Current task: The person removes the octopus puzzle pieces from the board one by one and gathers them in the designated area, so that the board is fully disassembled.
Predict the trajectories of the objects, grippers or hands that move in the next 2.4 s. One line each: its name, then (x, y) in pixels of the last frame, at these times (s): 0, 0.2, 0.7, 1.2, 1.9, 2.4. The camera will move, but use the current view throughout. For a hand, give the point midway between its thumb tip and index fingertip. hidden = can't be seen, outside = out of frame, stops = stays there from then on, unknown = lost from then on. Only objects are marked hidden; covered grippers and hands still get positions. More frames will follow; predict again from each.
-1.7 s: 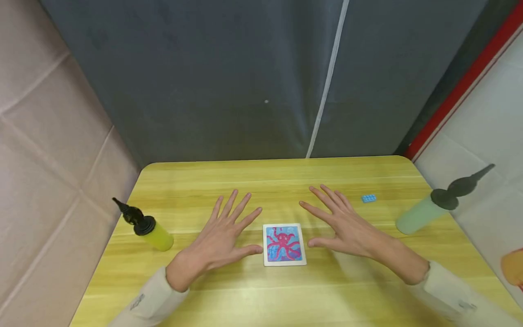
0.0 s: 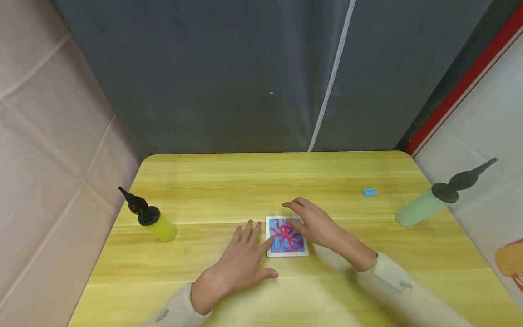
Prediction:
left hand: (277, 256) (278, 258) (282, 265) stops
right hand: (285, 216) (281, 215) (275, 219) (275, 227) stops

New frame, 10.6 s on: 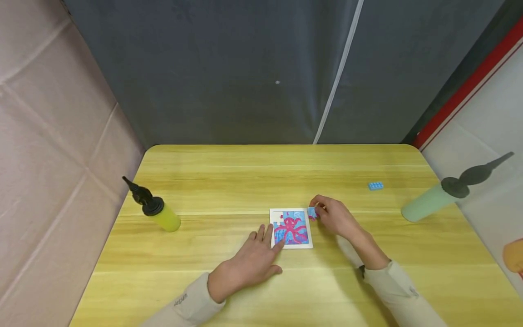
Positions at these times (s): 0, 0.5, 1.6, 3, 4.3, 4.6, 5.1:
right hand: (314, 209) (317, 209) (314, 208) (290, 213) (283, 218) (286, 214) (290, 213)

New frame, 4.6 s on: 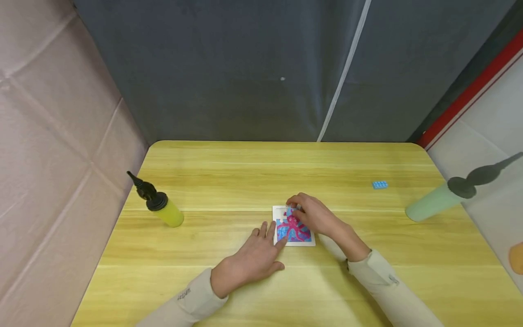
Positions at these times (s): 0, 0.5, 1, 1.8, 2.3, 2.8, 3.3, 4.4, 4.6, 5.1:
blue and pink jigsaw piece: (291, 213) (292, 213) (293, 214) (300, 213) (305, 213) (311, 213) (315, 212) (328, 211) (330, 211) (335, 210)
right hand: (289, 212) (293, 211) (296, 213) (304, 212) (309, 212) (315, 211) (319, 209) (331, 207) (333, 207) (338, 207)

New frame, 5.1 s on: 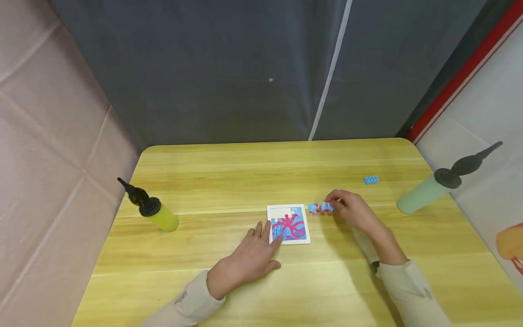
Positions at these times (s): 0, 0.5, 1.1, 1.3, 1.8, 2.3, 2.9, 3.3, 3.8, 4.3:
right hand: (331, 203) (331, 202) (332, 203) (332, 203) (327, 203) (319, 204) (311, 206) (304, 208) (297, 213) (294, 216)

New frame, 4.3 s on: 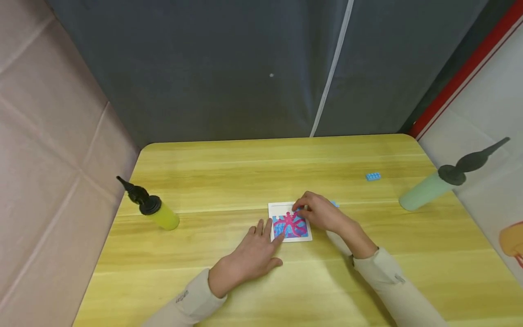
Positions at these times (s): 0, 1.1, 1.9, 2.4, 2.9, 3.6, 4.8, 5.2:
blue and pink jigsaw piece: (298, 211) (299, 209) (303, 205) (310, 204) (316, 203) (323, 203) (336, 204) (340, 203)
right hand: (296, 214) (298, 207) (305, 203) (310, 201) (318, 200) (325, 200) (339, 200) (344, 199)

